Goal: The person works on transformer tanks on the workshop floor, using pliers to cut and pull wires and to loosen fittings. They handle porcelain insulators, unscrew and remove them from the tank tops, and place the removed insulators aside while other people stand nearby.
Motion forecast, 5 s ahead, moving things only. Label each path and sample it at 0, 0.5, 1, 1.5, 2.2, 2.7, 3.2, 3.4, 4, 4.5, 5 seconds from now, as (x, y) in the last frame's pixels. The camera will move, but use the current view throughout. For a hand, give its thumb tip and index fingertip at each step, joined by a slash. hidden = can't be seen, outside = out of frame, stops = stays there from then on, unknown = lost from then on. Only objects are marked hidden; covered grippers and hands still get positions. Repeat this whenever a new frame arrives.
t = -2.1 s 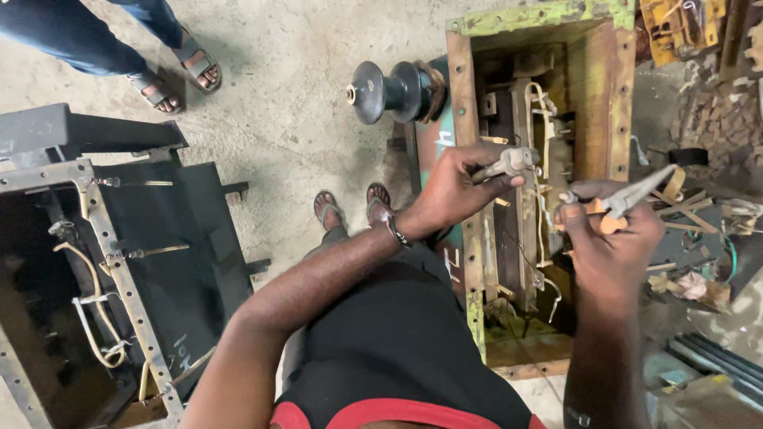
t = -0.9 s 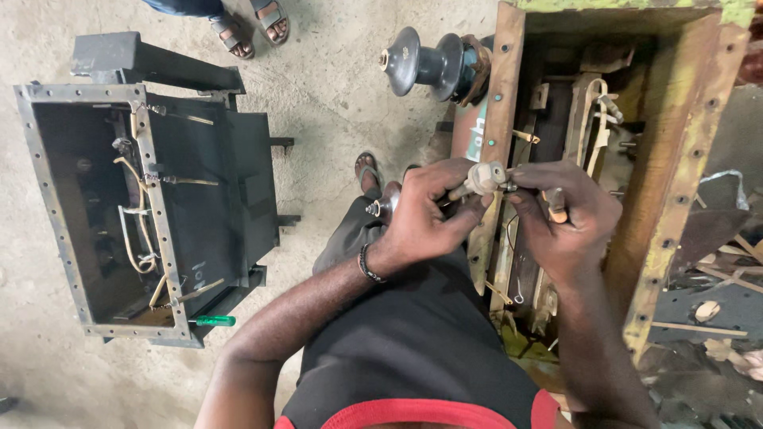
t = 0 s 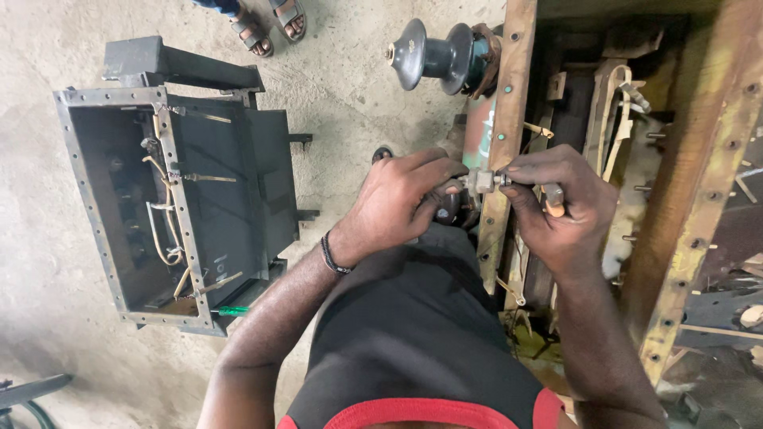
orange-handled long-nose pliers: (553, 198) (534, 202) (516, 205) (521, 210) (518, 200) (528, 200) (520, 193) (517, 202) (511, 198) (506, 212) (506, 203)
metal bushing terminal rod: (479, 181) (478, 181) (476, 186) (479, 194) (467, 191) (474, 190) (462, 183) (467, 189) (475, 186) (470, 193) (460, 192)
left hand: (438, 197)/(460, 166) (447, 198)/(460, 167) (440, 196)/(462, 170) (461, 206)/(467, 182) (445, 205)/(451, 175) (441, 198)/(447, 176) (442, 203)/(433, 180) (443, 203)/(440, 177) (448, 199)/(451, 167) (452, 207)/(448, 179) (448, 208)/(441, 176)
right hand: (497, 178)/(516, 174) (499, 179)/(512, 173) (497, 183)/(510, 185) (496, 188)/(515, 192) (488, 183)/(503, 195) (497, 181)/(506, 200) (495, 183)/(504, 178) (494, 183)/(503, 177) (484, 179)/(507, 179) (487, 191)/(500, 188) (479, 185)/(501, 192)

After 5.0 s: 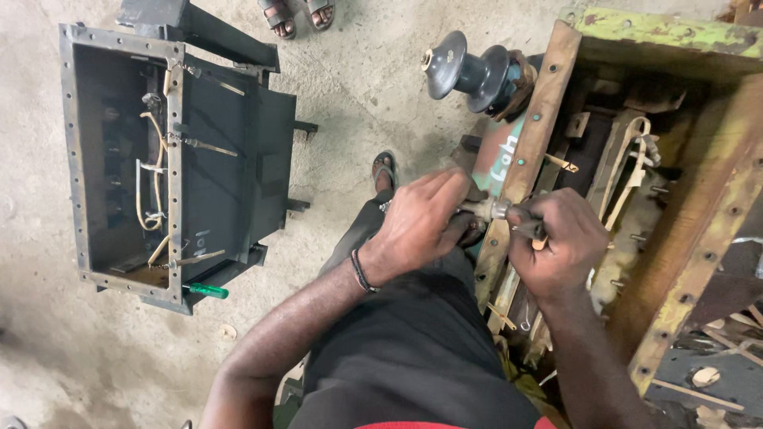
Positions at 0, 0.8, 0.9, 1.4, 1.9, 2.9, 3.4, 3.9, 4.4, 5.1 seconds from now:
orange-handled long-nose pliers: (532, 229) (532, 230) (522, 229) (531, 231) (608, 191) (529, 174) (500, 185) (503, 205) (496, 202) (469, 195)
metal bushing terminal rod: (486, 209) (493, 210) (482, 208) (492, 208) (461, 166) (464, 155) (469, 173) (469, 192) (469, 181) (434, 151)
thin copper lead wire: (552, 176) (552, 176) (552, 176) (552, 176) (552, 176) (516, 131) (527, 144) (527, 159) (526, 141) (490, 137)
left hand: (470, 223)/(471, 189) (473, 221)/(477, 198) (466, 218)/(468, 191) (474, 220)/(484, 191) (454, 181)/(449, 158) (458, 171)/(472, 133) (463, 187)/(477, 153) (459, 198)/(480, 188) (448, 199)/(448, 182) (409, 160)/(418, 148)
right hand: (507, 206)/(528, 217) (510, 202)/(530, 213) (503, 202)/(525, 216) (507, 197)/(526, 208) (575, 182)/(561, 191) (529, 196)/(534, 137) (505, 200)/(509, 152) (498, 210)/(517, 193) (492, 227)/(506, 206) (462, 206)/(479, 184)

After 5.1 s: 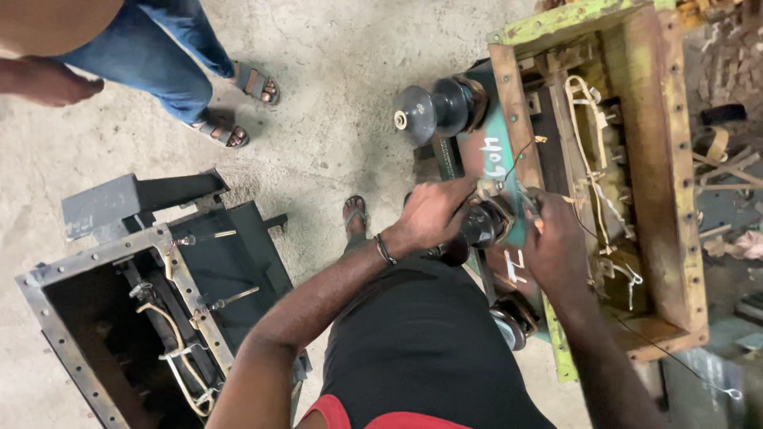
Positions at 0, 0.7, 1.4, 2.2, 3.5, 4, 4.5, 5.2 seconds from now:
orange-handled long-nose pliers: (529, 205) (503, 195) (509, 186) (501, 180) (492, 182) (503, 201) (519, 196) (484, 207)
metal bushing terminal rod: (484, 188) (481, 177) (483, 175) (478, 171) (471, 166) (481, 187) (498, 185) (462, 194)
thin copper lead wire: (520, 155) (516, 144) (526, 145) (524, 142) (515, 137) (508, 153) (523, 151) (505, 151)
left hand: (467, 206)/(469, 193) (463, 193)/(471, 175) (465, 185)/(476, 168) (460, 186)/(475, 160) (458, 182)/(460, 165) (474, 192)/(480, 198) (491, 194)/(485, 194) (450, 205)/(450, 195)
right hand: (529, 216)/(533, 194) (501, 210)/(512, 189) (511, 197)/(517, 168) (503, 191)/(510, 170) (491, 197)/(502, 180) (491, 212)/(511, 198) (486, 204)/(490, 173) (468, 222)/(488, 208)

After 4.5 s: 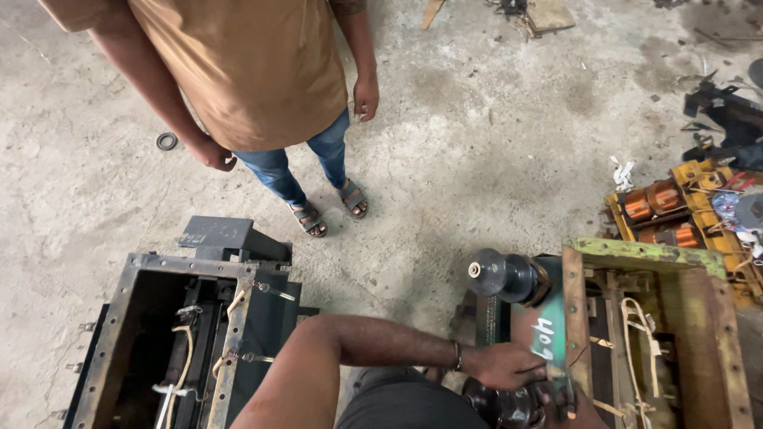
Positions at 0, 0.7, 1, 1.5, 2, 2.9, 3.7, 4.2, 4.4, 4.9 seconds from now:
orange-handled long-nose pliers: (569, 393) (531, 388) (540, 382) (531, 359) (529, 364) (533, 371) (520, 357) (532, 403) outside outside
metal bushing terminal rod: (552, 372) (515, 364) (514, 340) (514, 341) (512, 344) (516, 351) (506, 336) (484, 310) (492, 311) (499, 302)
thin copper lead wire: (581, 352) (563, 343) (568, 329) (569, 331) (576, 333) (564, 335) (558, 339) (554, 323) (552, 316) (571, 317)
left hand: (543, 377)/(536, 375) (500, 369)/(503, 360) (505, 344)/(512, 335) (508, 343)/(513, 337) (506, 347)/(516, 341) (506, 355)/(511, 355) (489, 345)/(490, 330) (484, 327)/(492, 300) (491, 329)/(496, 302) (497, 311)/(500, 296)
right hand: (534, 387)/(544, 357) (512, 396)/(534, 391) (526, 390)/(544, 374) (529, 375)/(544, 356) (519, 367)/(538, 360) (521, 364)/(535, 354) (499, 374)/(518, 372) (520, 402)/(533, 394) outside outside

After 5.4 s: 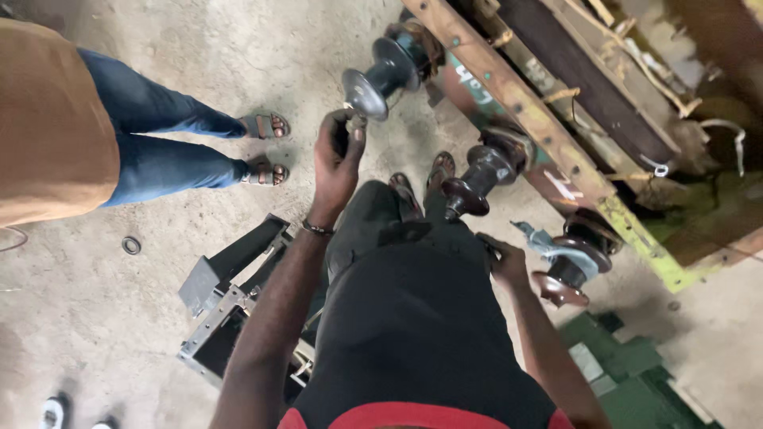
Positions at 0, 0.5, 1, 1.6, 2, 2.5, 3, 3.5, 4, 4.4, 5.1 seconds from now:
orange-handled long-nose pliers: (491, 249) (459, 265) (418, 247) hidden hidden hidden hidden hidden hidden hidden hidden
metal bushing terminal rod: (355, 123) (327, 110) (327, 91) (326, 58) (357, 50) (357, 58) (361, 57) (371, 61) stops
thin copper lead wire: (417, 57) (371, 95) (372, 82) (375, 63) (376, 50) (371, 46) (375, 46) (382, 48) hidden hidden hidden
left hand: (360, 130)/(357, 116) (328, 117)/(331, 108) (332, 98)/(333, 80) (336, 49)/(337, 54) (353, 33)/(362, 40) (351, 37)/(369, 48) (353, 37)/(375, 60) (361, 44)/(379, 60) (364, 35)/(375, 56) (369, 36)/(376, 52) (367, 29)/(373, 42)
right hand: (480, 243)/(478, 226) (451, 260)/(452, 243) (418, 253)/(428, 232) (363, 72)/(367, 52) (384, 55)/(390, 47) (375, 41)/(380, 30) (376, 46)/(384, 39) (382, 41)/(391, 38) (383, 35)/(390, 34) (381, 37)/(392, 39) (388, 30)/(394, 28)

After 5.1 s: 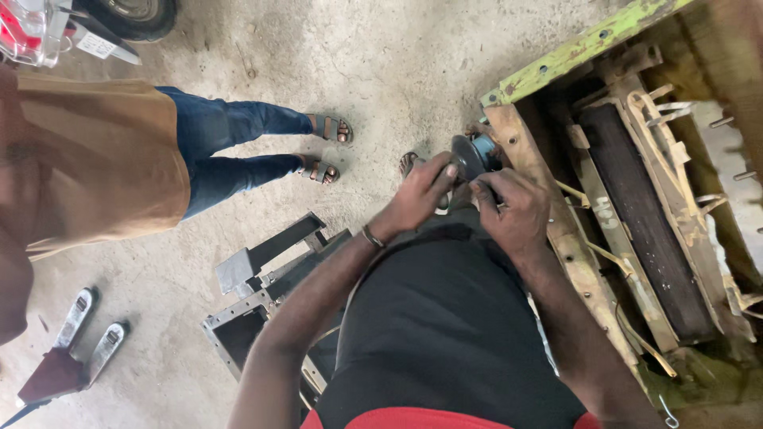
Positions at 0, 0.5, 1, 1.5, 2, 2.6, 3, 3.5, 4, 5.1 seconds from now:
metal bushing terminal rod: (447, 191) (453, 185) (456, 189) (439, 204) (459, 188) (466, 194) (467, 189) (454, 186) (474, 192) (475, 188)
left hand: (453, 168)/(455, 172) (454, 166)/(461, 180) (457, 168)/(460, 182) (457, 158)/(456, 181) (463, 168)/(463, 181) (469, 174)/(466, 180) (472, 171)/(470, 173) (471, 156)/(468, 173) (482, 173)/(474, 179) (479, 157)/(477, 154)
right hand: (471, 182)/(478, 180) (470, 181)/(478, 180) (480, 183)/(486, 183) (470, 184)/(474, 184) (473, 188)/(478, 187) (485, 193)/(497, 201) (485, 184)/(498, 195) (486, 184)/(492, 189) (493, 181)/(501, 186) (495, 175)/(497, 172)

